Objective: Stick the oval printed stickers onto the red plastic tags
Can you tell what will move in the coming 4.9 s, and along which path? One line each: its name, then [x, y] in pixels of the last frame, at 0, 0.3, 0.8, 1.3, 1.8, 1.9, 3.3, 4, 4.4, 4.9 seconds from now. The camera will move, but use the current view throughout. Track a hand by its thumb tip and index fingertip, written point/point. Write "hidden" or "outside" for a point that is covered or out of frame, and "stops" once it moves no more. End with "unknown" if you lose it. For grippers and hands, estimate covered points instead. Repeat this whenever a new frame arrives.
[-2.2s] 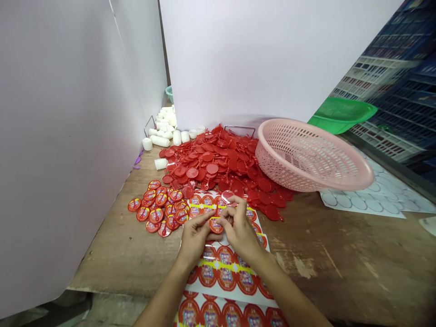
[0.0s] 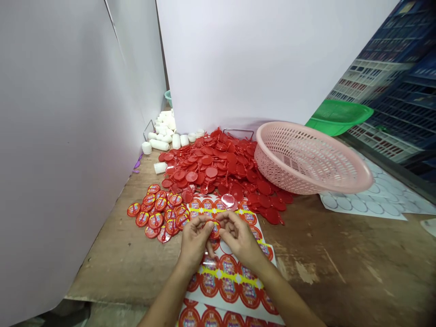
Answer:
red plastic tag: [214, 230] [179, 212] [183, 213] stops
red plastic tag: hidden hidden [226, 199] [204, 228] [207, 223] [207, 223] [214, 231] [214, 231] [211, 231] [213, 238]
sheet of oval stickers: [230, 274] [232, 261] [231, 265] stops
left hand: [216, 223]/[214, 224] [180, 207]/[173, 197] [217, 245]/[224, 244] [204, 225]/[207, 233] [206, 222]/[208, 225] [206, 222]/[208, 225] [213, 228]/[212, 217] [209, 229]/[211, 221] [213, 227]/[210, 220] [219, 230]/[216, 228]
right hand: [219, 229]/[216, 225] [222, 235]/[219, 232] [230, 199]/[231, 197] [227, 234]/[219, 232] [224, 229]/[219, 232] [224, 229]/[219, 232] [223, 226]/[219, 208] [222, 226]/[219, 212] [214, 226]/[213, 225] [220, 234]/[211, 229]

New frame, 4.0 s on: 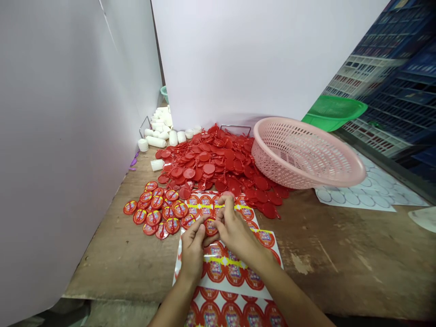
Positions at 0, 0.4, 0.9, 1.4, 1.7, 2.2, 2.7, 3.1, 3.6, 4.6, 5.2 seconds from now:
red plastic tag: [211, 226] [209, 227] [210, 233] [183, 197] stops
red plastic tag: hidden hidden hidden [227, 197] [212, 218] [223, 230] [223, 231] [223, 232] [221, 231] [211, 233] [211, 236]
oval printed sticker: hidden hidden hidden hidden hidden hidden hidden hidden [245, 234] [227, 226] [233, 217]
left hand: [207, 224]/[209, 216] [211, 223]/[207, 215] [216, 225]/[213, 224] [217, 227]/[223, 238] [214, 223]/[216, 230] [223, 229]/[226, 234] [223, 229]/[225, 231] [223, 230]/[224, 235] [220, 229]/[222, 234] [209, 229]/[213, 229] [208, 230]/[211, 232]
right hand: [219, 221]/[216, 207] [212, 222]/[210, 220] [217, 229]/[209, 224] [230, 197]/[228, 192] [221, 230]/[213, 236] [251, 230]/[248, 235] [254, 231]/[248, 238] [252, 231]/[244, 234] [251, 229]/[244, 230] [232, 227]/[222, 220] [226, 220]/[226, 209]

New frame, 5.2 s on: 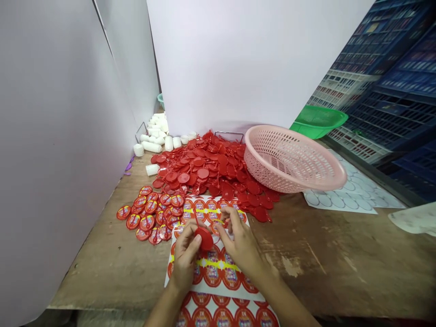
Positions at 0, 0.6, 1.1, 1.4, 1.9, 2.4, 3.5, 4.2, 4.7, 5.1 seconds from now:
red plastic tag: [204, 240] [213, 236] [212, 235] [212, 235] [212, 235] [211, 240] [217, 245] [187, 205] stops
red plastic tag: hidden hidden hidden hidden hidden hidden hidden [260, 215] [220, 246] [217, 241]
oval printed sticker: [225, 221] [213, 236] [212, 235] [212, 235] [212, 235] [211, 240] [217, 245] hidden hidden hidden
left hand: [201, 233]/[204, 235] [214, 232]/[211, 223] [210, 232]/[210, 220] [209, 231]/[211, 222] [213, 232]/[211, 224] [212, 230]/[212, 233] [216, 235]/[215, 242] [229, 252]/[235, 254] [218, 234]/[216, 247] [219, 230]/[219, 234]
right hand: [218, 224]/[219, 213] [218, 228]/[223, 239] [216, 229]/[221, 239] [215, 229]/[221, 239] [215, 230]/[220, 240] [212, 234]/[210, 230] [213, 227]/[219, 230] [257, 217]/[258, 209] [250, 236]/[244, 236] [250, 233]/[246, 238]

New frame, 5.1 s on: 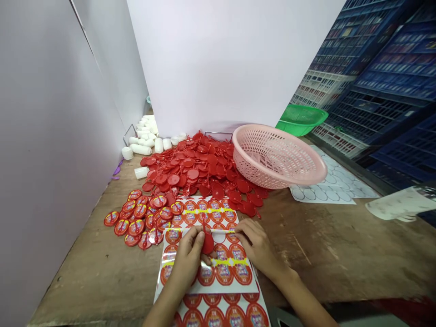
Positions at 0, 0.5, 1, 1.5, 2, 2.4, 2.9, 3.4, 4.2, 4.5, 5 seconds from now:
oval printed sticker: [233, 236] [253, 232] [203, 239] [203, 238] [203, 239] [203, 238] [203, 239] [203, 242] [203, 246] [203, 248] [202, 244]
left hand: [208, 230]/[208, 234] [207, 233]/[204, 228] [204, 235]/[206, 225] [203, 233]/[205, 226] [205, 234]/[205, 226] [207, 236]/[204, 228] [207, 235]/[205, 232] [201, 233]/[204, 236] [209, 238]/[208, 244] [209, 242]/[211, 250] [206, 235]/[208, 240]
right hand: [239, 231]/[236, 236] [246, 230]/[251, 227] [213, 233]/[215, 222] [211, 231]/[214, 225] [211, 233]/[210, 225] [207, 233]/[205, 229] [208, 238]/[205, 230] [211, 239]/[198, 238] [202, 233]/[207, 240] [204, 238]/[209, 245] [205, 248]/[203, 238]

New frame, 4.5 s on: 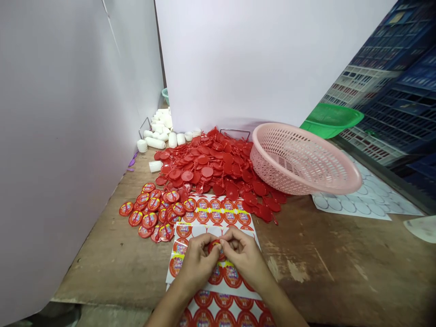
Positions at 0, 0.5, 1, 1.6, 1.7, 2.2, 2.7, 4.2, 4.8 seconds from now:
red plastic tag: [217, 248] [216, 244] [147, 193] hidden hidden hidden hidden hidden hidden
red plastic tag: hidden hidden hidden [253, 203] [252, 201] [189, 235] [194, 238] [203, 237] [203, 237]
sheet of oval stickers: [217, 262] [217, 262] [215, 256] [236, 266] [236, 267] [239, 265] stops
left hand: [223, 243]/[224, 250] [221, 235]/[222, 240] [165, 201]/[159, 190] [202, 238]/[210, 227] [206, 245]/[219, 234] [191, 230]/[190, 229] [194, 233]/[195, 241] [199, 233]/[200, 227] [200, 231]/[201, 228]
right hand: [218, 237]/[222, 245] [218, 247]/[216, 237] [219, 239]/[212, 223] [251, 201]/[254, 195] [248, 199]/[251, 191] [211, 234]/[204, 226] [212, 231]/[202, 234] [211, 231]/[215, 219] [212, 231]/[213, 221]

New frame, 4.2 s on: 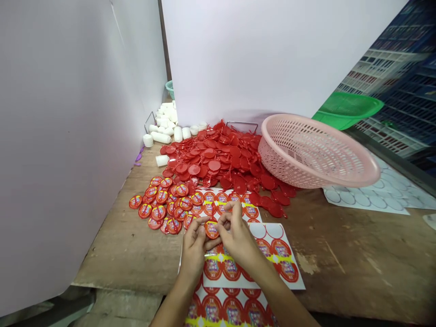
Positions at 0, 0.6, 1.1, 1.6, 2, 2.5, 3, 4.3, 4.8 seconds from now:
red plastic tag: [212, 229] [211, 229] [211, 230] [211, 235] [213, 234] [212, 238] [191, 221] hidden hidden
red plastic tag: hidden hidden hidden hidden hidden hidden hidden [223, 241] [233, 266]
sheet of oval stickers: [247, 256] [247, 256] [247, 256] [247, 256] [247, 256] [247, 256] [247, 256] [244, 250] [225, 267]
left hand: [208, 225]/[208, 220] [209, 223]/[209, 220] [216, 227]/[209, 221] [219, 230]/[215, 229] [224, 232]/[218, 231] [224, 235]/[220, 234] [206, 222]/[205, 213] [220, 241]/[226, 233] [225, 257]/[226, 274]
right hand: [219, 223]/[223, 212] [220, 224]/[222, 214] [215, 224]/[213, 217] [216, 231]/[211, 230] [219, 231]/[217, 229] [218, 232]/[216, 235] [221, 221]/[213, 214] [261, 214]/[267, 210] [251, 241]/[236, 226]

